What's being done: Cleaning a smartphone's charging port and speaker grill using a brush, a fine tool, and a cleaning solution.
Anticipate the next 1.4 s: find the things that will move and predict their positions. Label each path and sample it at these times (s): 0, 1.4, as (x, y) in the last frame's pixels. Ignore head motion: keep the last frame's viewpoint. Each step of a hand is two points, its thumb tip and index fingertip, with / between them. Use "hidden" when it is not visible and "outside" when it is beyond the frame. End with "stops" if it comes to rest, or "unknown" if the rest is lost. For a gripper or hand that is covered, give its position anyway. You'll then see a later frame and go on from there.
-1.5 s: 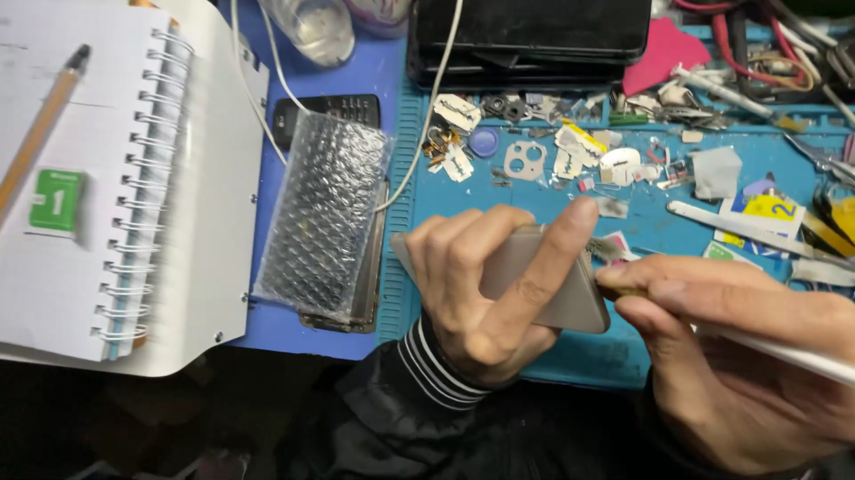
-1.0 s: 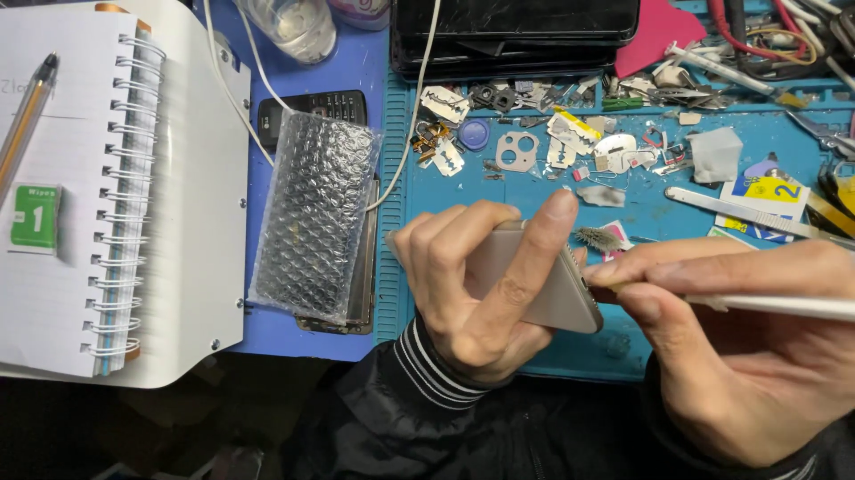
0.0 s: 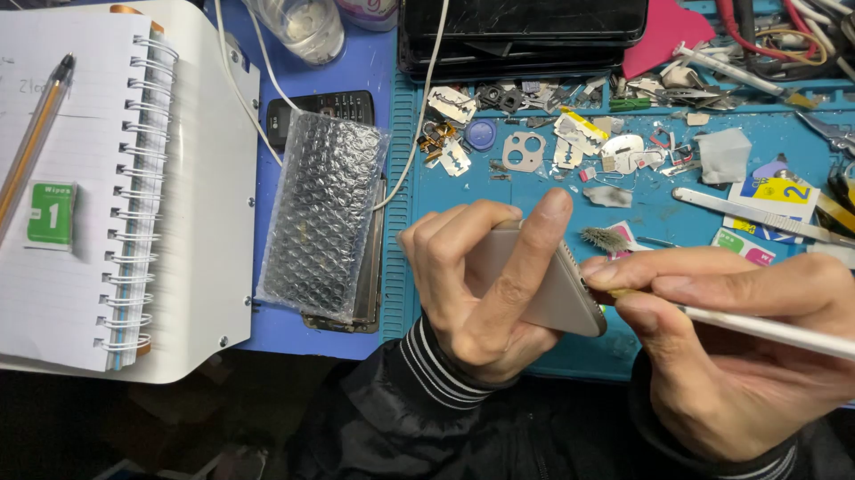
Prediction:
white needle-tipped fine tool: (741, 324) (730, 307)
left hand: (588, 274)/(562, 205) (582, 249)/(578, 216)
right hand: (635, 299)/(698, 278) (647, 297)/(681, 260)

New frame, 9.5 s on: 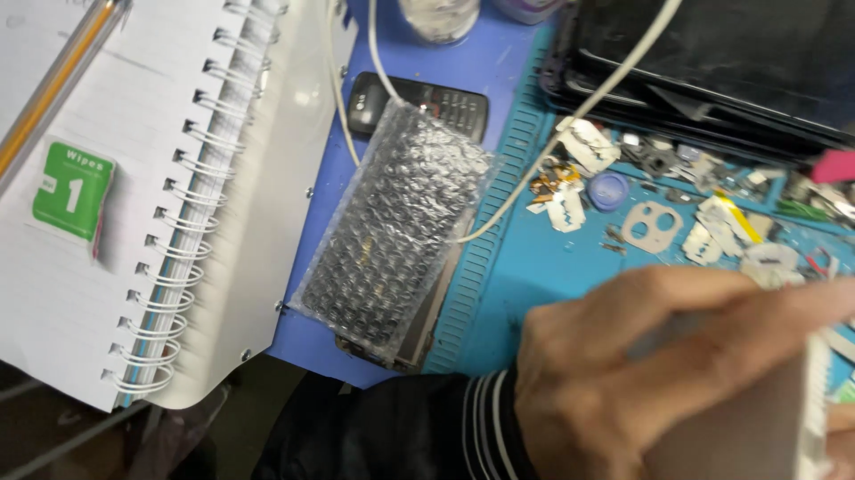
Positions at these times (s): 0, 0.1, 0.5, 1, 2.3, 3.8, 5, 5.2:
silver smartphone: (741, 424) (727, 436) (742, 425) (755, 421) (746, 409) (738, 404) (744, 398) (744, 398)
white needle-tipped fine tool: hidden outside (850, 473) outside (844, 479) outside outside outside
left hand: (824, 418)/(832, 318) outside/(835, 297) (816, 409)/outside (804, 414)/outside (800, 399)/(853, 275) (770, 397)/(844, 272) (795, 389)/outside (814, 385)/outside

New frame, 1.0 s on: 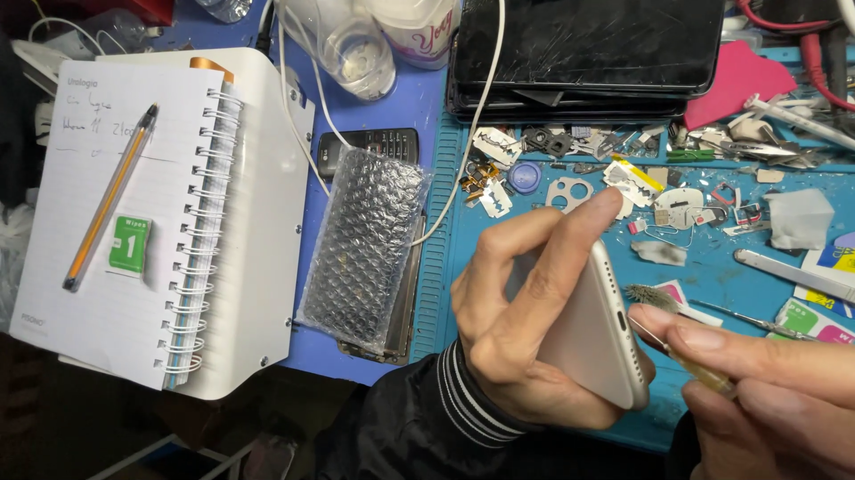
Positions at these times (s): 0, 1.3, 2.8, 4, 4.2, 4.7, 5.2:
white needle-tipped fine tool: (761, 407) (759, 389) (750, 396) (761, 393) (769, 385) (772, 393) (750, 396)
left hand: (633, 316)/(602, 205) (638, 308)/(602, 199) (623, 312)/(599, 199) (633, 300)/(610, 203) (643, 294)/(613, 205) stops
right hand: (727, 413)/(762, 380) (758, 376)/(697, 331) (760, 381)/(734, 344) (707, 384)/(762, 377) (726, 375)/(773, 350) (734, 377)/(775, 362) (718, 379)/(762, 379)

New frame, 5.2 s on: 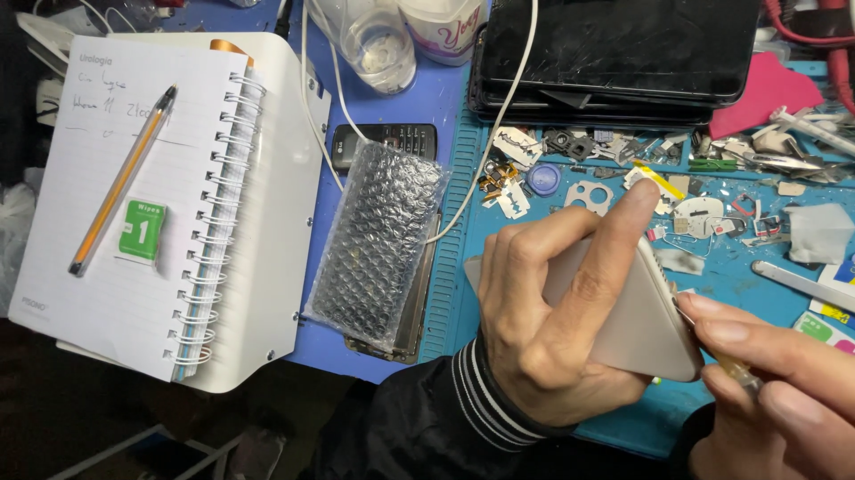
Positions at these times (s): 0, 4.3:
silver smartphone: (617, 311) (599, 310)
left hand: (674, 294)/(647, 198) (621, 314)/(619, 321)

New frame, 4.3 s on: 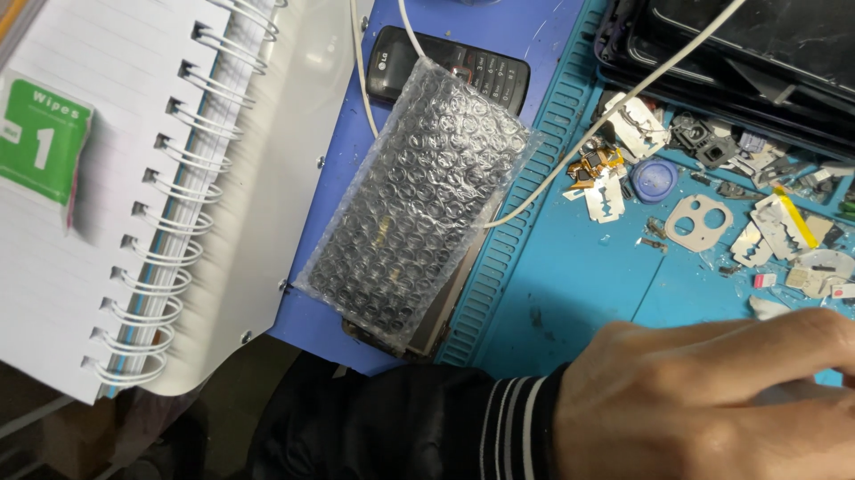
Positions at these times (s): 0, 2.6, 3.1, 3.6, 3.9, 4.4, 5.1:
silver smartphone: (808, 400) outside outside outside outside outside outside
left hand: (847, 416)/outside outside outside outside outside outside unknown

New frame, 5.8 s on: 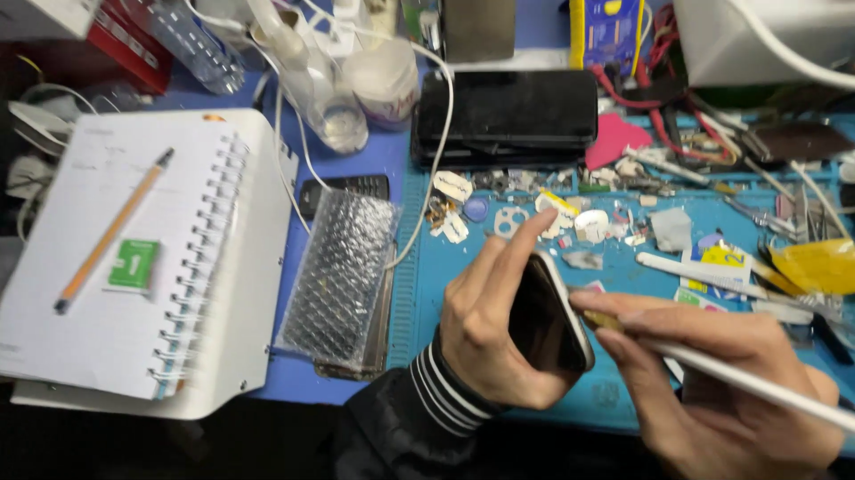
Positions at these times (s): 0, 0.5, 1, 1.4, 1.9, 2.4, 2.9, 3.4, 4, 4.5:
white needle-tipped fine tool: (715, 368) (691, 354) (694, 366) (678, 358) (675, 352) (681, 365) (683, 372) (691, 381) (705, 390) (737, 389)
left hand: (572, 331)/(545, 206) (570, 336)/(534, 210) (569, 336)/(525, 211) (570, 333)/(526, 210) (568, 333)/(521, 209) (565, 334)/(522, 210) (565, 320)/(517, 213) (570, 311)/(512, 211) (578, 316)/(505, 210) (577, 322)/(500, 212)
right hand: (604, 337)/(632, 315) (610, 320)/(637, 308) (614, 316)/(617, 318) (609, 318)/(642, 304) (614, 323)/(638, 299) (616, 330)/(624, 307) (631, 340)/(649, 321) (623, 340)/(646, 323) (642, 347)/(646, 327) (708, 361)/(694, 328)

